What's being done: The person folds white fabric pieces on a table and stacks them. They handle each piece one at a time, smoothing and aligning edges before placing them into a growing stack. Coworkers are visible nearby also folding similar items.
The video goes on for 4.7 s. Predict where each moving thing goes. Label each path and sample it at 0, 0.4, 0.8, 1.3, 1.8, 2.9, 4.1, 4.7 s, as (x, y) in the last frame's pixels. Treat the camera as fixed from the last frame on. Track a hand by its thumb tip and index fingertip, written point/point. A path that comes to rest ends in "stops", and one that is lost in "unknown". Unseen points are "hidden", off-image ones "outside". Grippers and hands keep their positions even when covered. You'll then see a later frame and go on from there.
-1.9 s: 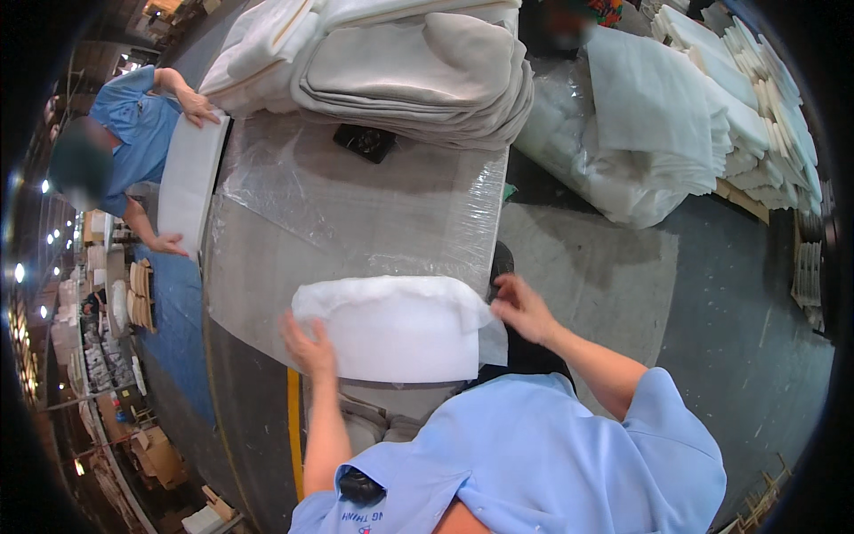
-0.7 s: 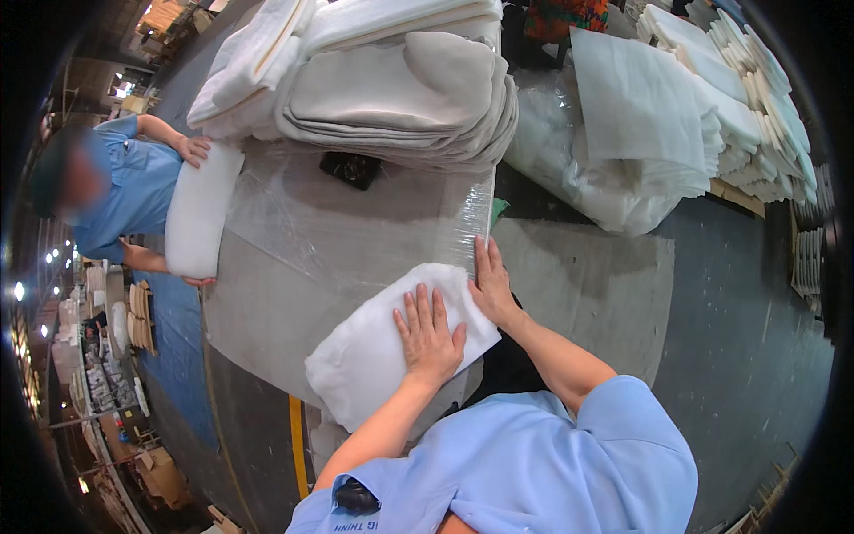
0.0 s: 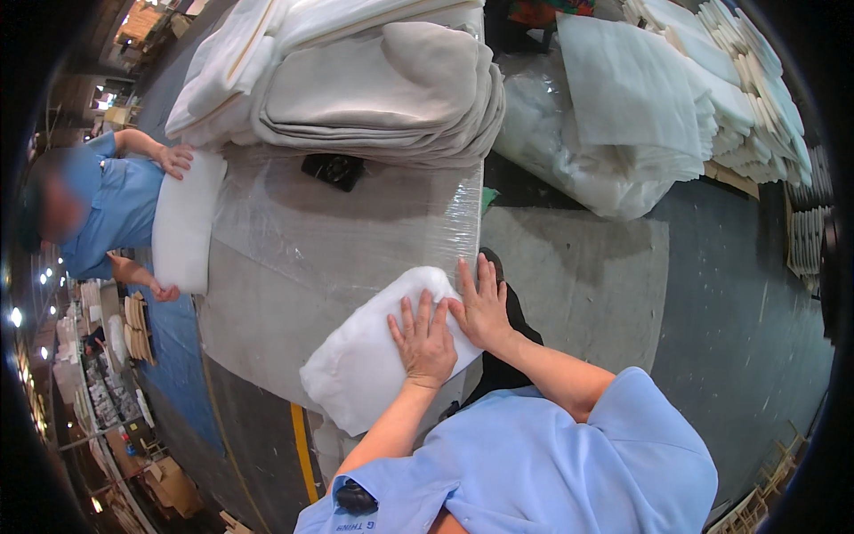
left hand: (444, 328)/(443, 301) (441, 329)/(444, 311) (442, 328)/(443, 318) (445, 326)/(446, 317) (445, 324)/(445, 318) (445, 328)/(445, 322) (439, 326)/(441, 318) (442, 318)/(441, 309)
right hand: (452, 302)/(465, 256) (433, 258)/(443, 216) (438, 275)/(445, 234) (449, 294)/(454, 258) (474, 258)/(481, 220) (421, 284)/(418, 239) (460, 264)/(461, 223) (450, 292)/(443, 256)

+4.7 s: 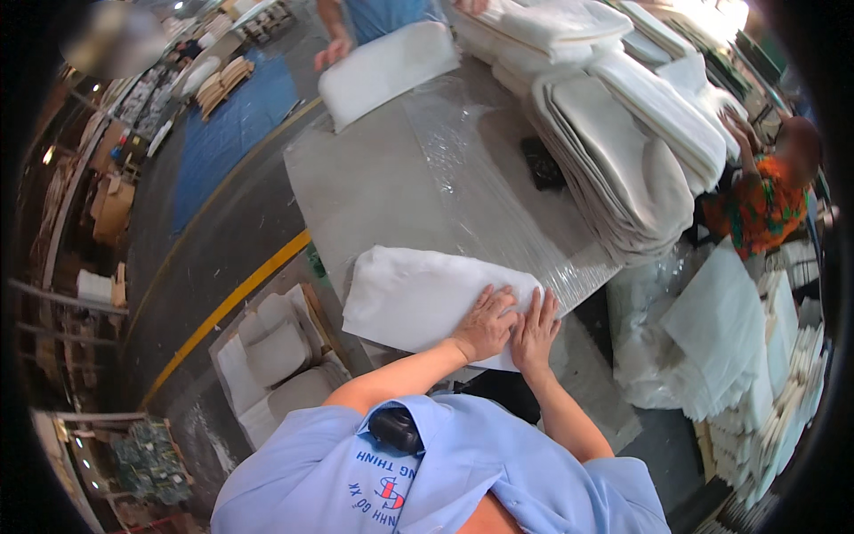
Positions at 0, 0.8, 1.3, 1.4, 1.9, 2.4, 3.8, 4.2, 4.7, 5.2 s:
white padded fabric panel: (438, 306) (446, 306) (450, 301) (452, 297) (433, 259) (428, 270) (430, 265) (435, 256) stops
left hand: (508, 325)/(514, 319) (336, 277)/(324, 275) (365, 324)/(369, 320) (373, 340)/(376, 334) (461, 385)/(454, 361) (435, 370)/(393, 353) (441, 355)/(385, 314) (448, 354)/(407, 306) (444, 356)/(410, 303) (414, 337)/(395, 286)
right hand: (523, 316)/(545, 291) (521, 356)/(523, 347) (547, 334)/(546, 311) (562, 313)/(557, 285) (465, 143)/(458, 149) (459, 329)/(443, 288) (456, 303)/(442, 278) (442, 318)/(416, 296) (444, 312)/(433, 285) (440, 304)/(439, 293)

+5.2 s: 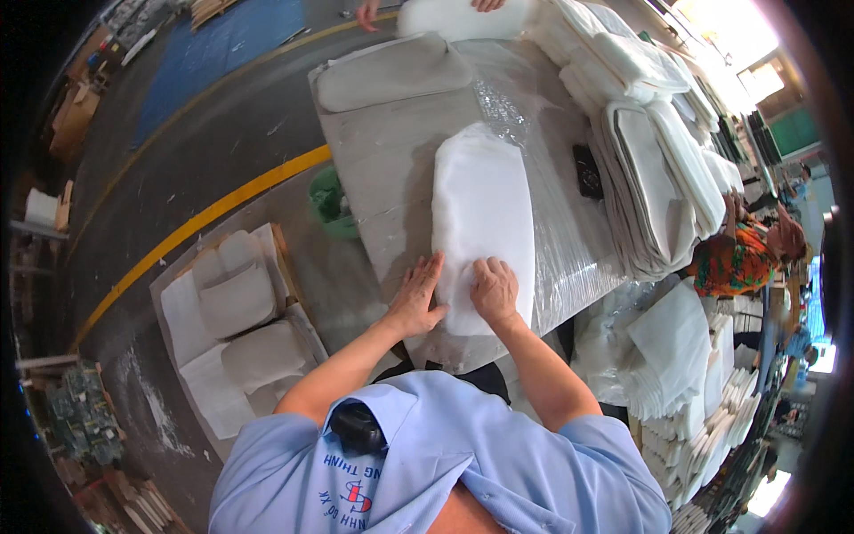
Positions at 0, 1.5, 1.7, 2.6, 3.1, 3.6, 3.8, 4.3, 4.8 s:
white padded fabric panel: (483, 227) (484, 226) (490, 229) (488, 230) (487, 232) (485, 233) (460, 255) (476, 281) (479, 281)
left hand: (446, 307)/(440, 250) (441, 264)/(448, 233) (448, 243)/(446, 210) (446, 243)/(451, 203) (449, 300)/(451, 244) (458, 235)/(456, 226) (476, 320)/(477, 307) (380, 342)/(388, 330) (412, 333)/(390, 274)
right hand: (478, 278)/(480, 267) (470, 220)/(477, 208) (498, 205)/(505, 190) (508, 239)/(514, 230) (489, 285)/(494, 271) (527, 241)/(538, 242) (527, 226)/(532, 216) (457, 309)/(462, 278) (427, 312)/(428, 299)

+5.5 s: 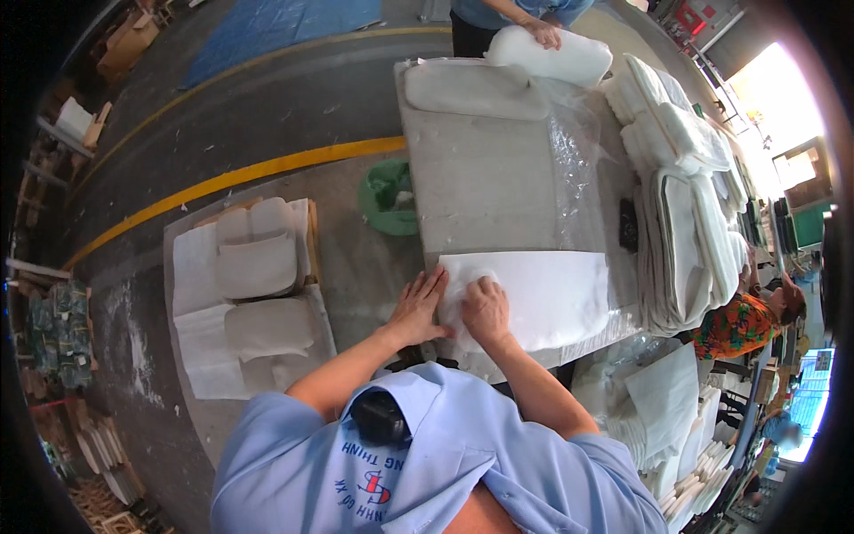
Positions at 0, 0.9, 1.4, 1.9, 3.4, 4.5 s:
right hand: (465, 299)/(472, 290) (464, 287)/(466, 263) (493, 265)/(503, 264) (458, 272)/(466, 269) (444, 278)/(453, 262) (476, 278)/(481, 270)

